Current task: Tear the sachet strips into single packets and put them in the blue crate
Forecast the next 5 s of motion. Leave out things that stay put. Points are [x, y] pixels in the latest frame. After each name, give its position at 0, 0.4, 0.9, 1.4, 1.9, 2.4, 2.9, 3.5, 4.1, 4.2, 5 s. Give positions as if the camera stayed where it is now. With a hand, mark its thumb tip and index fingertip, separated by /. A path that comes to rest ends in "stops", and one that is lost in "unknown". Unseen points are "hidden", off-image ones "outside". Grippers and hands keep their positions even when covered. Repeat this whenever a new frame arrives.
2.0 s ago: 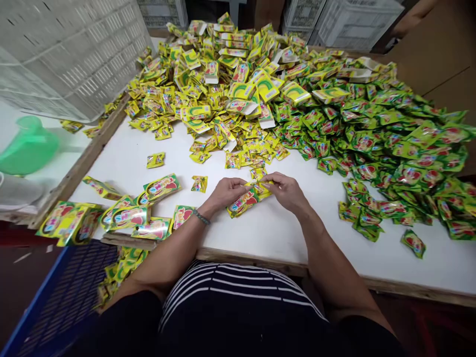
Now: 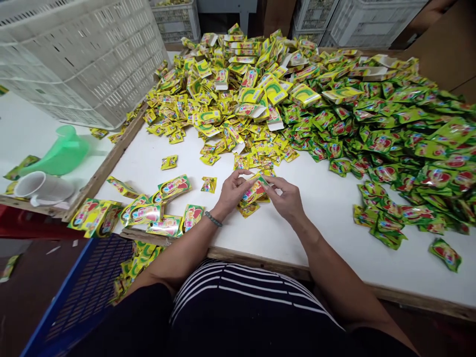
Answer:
yellow-green printed carton: [254, 192] [256, 195] [254, 193] [255, 192] [233, 199] [177, 203] [177, 203] hidden hidden hidden hidden
yellow-green printed carton: [173, 186] [173, 186] [173, 186] [173, 186] [173, 186] [173, 186] [173, 186] [161, 191] hidden hidden hidden
yellow-green printed carton: [193, 218] [193, 218] [193, 218] [193, 218] [193, 218] [193, 218] [182, 224] hidden hidden hidden hidden
yellow-green printed carton: [145, 214] [145, 214] [145, 214] [145, 214] [145, 214] [145, 214] [128, 222] [66, 251] hidden hidden hidden
yellow-green printed carton: [88, 214] [88, 214] [88, 214] [88, 214] [88, 214] [106, 229] [105, 241] hidden hidden hidden hidden
yellow-green printed carton: hidden hidden hidden hidden hidden hidden hidden [140, 223] [159, 210] [159, 210] [170, 221]
left hand: [259, 180]/[253, 176] [261, 181]/[256, 177] [259, 179]/[256, 177] [258, 180]/[257, 177] [235, 185]/[231, 186] [131, 199]/[110, 179] [109, 200]/[107, 198] [67, 291]/[81, 286] [129, 225]/[126, 209] [126, 228]/[123, 216] [105, 234]/[91, 226]
right hand: [263, 185]/[262, 177] [266, 182]/[267, 182] [266, 185]/[262, 182] [267, 187]/[260, 183] [242, 209]/[239, 187] [208, 238]/[203, 209] [184, 231]/[170, 207] [127, 225]/[124, 210] [169, 195]/[165, 184] [166, 196]/[162, 183] [174, 222]/[150, 219]

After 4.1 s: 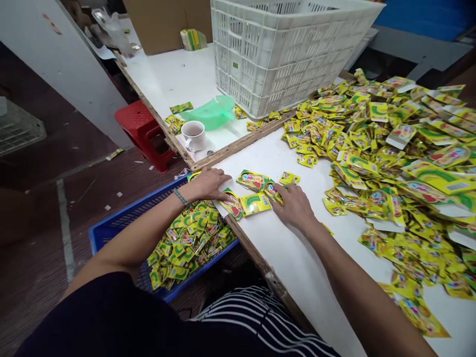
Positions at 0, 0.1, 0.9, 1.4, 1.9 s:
yellow-green printed carton: [256, 203] [256, 203] [259, 223] [250, 176] [229, 203]
yellow-green printed carton: [254, 181] [254, 181] [254, 181] [239, 182] hidden
left hand: [232, 201]/[230, 182] [228, 202]/[226, 186] [224, 200]/[211, 181] [228, 191]/[222, 176] [187, 143]/[182, 146]
right hand: [272, 199]/[273, 185] [270, 198]/[272, 184] [266, 229]/[247, 208] [247, 187]/[254, 177] [235, 213]/[228, 191]

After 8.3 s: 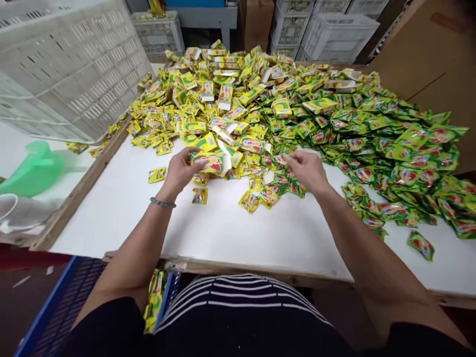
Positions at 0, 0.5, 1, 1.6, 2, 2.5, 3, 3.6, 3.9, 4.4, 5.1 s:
yellow-green printed carton: [209, 164] [227, 213] [228, 205] [240, 208] [255, 207] hidden hidden [256, 216] [254, 220] [253, 219] [252, 207]
small yellow sachet: hidden [271, 196] [260, 189] [256, 190] [258, 196] hidden hidden hidden hidden hidden hidden
small green sachet: hidden hidden hidden hidden hidden hidden [305, 167] [265, 198] [260, 201] hidden hidden
left hand: [212, 166]/[203, 158] [233, 225]/[229, 202] [237, 216]/[227, 195] [236, 216]/[232, 196] [253, 213]/[245, 193] unknown
right hand: [279, 155]/[279, 162] [266, 198]/[273, 191] [257, 188]/[262, 185] [256, 187]/[255, 188] [255, 193]/[255, 194] [275, 175]/[272, 176] [301, 174]/[302, 161] [264, 194]/[264, 193] [263, 200]/[260, 196] [260, 198]/[264, 179] [255, 199]/[252, 190]

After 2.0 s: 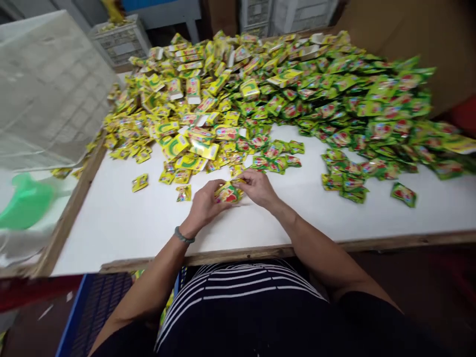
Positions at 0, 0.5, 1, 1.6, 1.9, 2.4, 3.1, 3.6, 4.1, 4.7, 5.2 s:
yellow-green printed carton: [228, 194] hidden hidden [231, 202] [230, 206] [228, 205] [224, 193] [224, 201] [228, 200] [224, 205] [219, 201]
small green sachet: hidden hidden [278, 147] [243, 185] [240, 189] hidden hidden hidden hidden hidden hidden
right hand: [233, 182]/[234, 183] [250, 161]/[247, 163] [275, 154]/[274, 142] [241, 181]/[242, 180] [242, 187]/[239, 184] [238, 186]/[239, 167] [230, 187]/[230, 180] [231, 187]/[231, 184] [236, 186]/[235, 187] [234, 191]/[227, 188] [231, 187]/[224, 180]

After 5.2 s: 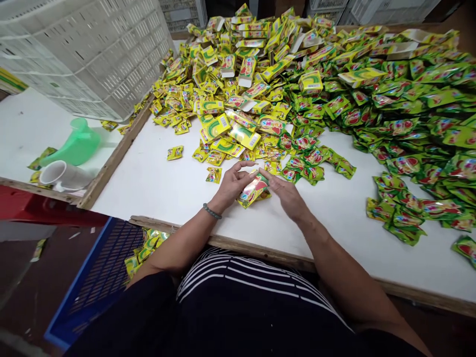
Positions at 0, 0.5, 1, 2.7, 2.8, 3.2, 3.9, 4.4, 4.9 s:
yellow-green printed carton: [253, 189] [214, 210] stops
yellow-green printed carton: [243, 135] [243, 135] [243, 135] [259, 177] [266, 172] [276, 174] [269, 165] [267, 176] [268, 184]
small green sachet: hidden [293, 170] [286, 175] [307, 162] [302, 164] [305, 161] [285, 170] [303, 159] [289, 169]
left hand: [261, 175]/[257, 168] [236, 190]/[235, 185] [268, 180]/[256, 177] [252, 183]/[267, 163] [255, 174]/[267, 162] [263, 183]/[273, 164] [264, 154]/[259, 166] [274, 176]/[264, 171] [275, 177]/[270, 177]
right hand: [268, 179]/[258, 170] [291, 168]/[293, 165] [288, 170]/[286, 171] [301, 160]/[299, 162] [298, 161]/[298, 161] [301, 159]/[301, 159] [280, 176]/[274, 168] [301, 158]/[297, 155] [283, 166]/[289, 168]

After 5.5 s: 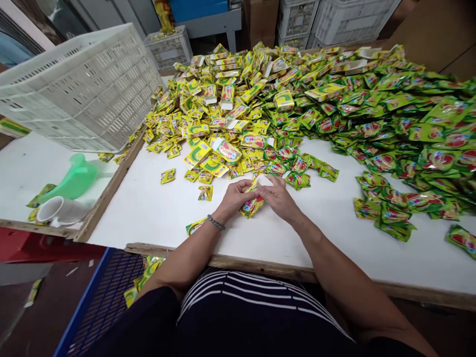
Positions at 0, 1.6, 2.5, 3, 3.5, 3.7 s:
yellow-green printed carton: [253, 202] [253, 202] [247, 202] [186, 215] stops
small yellow sachet: [205, 192] [205, 192] [205, 192] [205, 196] [234, 192] [253, 199]
small green sachet: [297, 180] [297, 180] [297, 180] [289, 183] [285, 185] [275, 179]
left hand: [262, 193]/[257, 185] [260, 192]/[255, 183] [254, 186]/[250, 179] [209, 198]/[203, 201] [241, 193]/[228, 187] [260, 195]/[248, 191]
right hand: [256, 186]/[254, 195] [263, 187]/[259, 187] [252, 190]/[247, 183] [285, 181]/[290, 174] [276, 180]/[283, 181] [273, 183]/[277, 179]

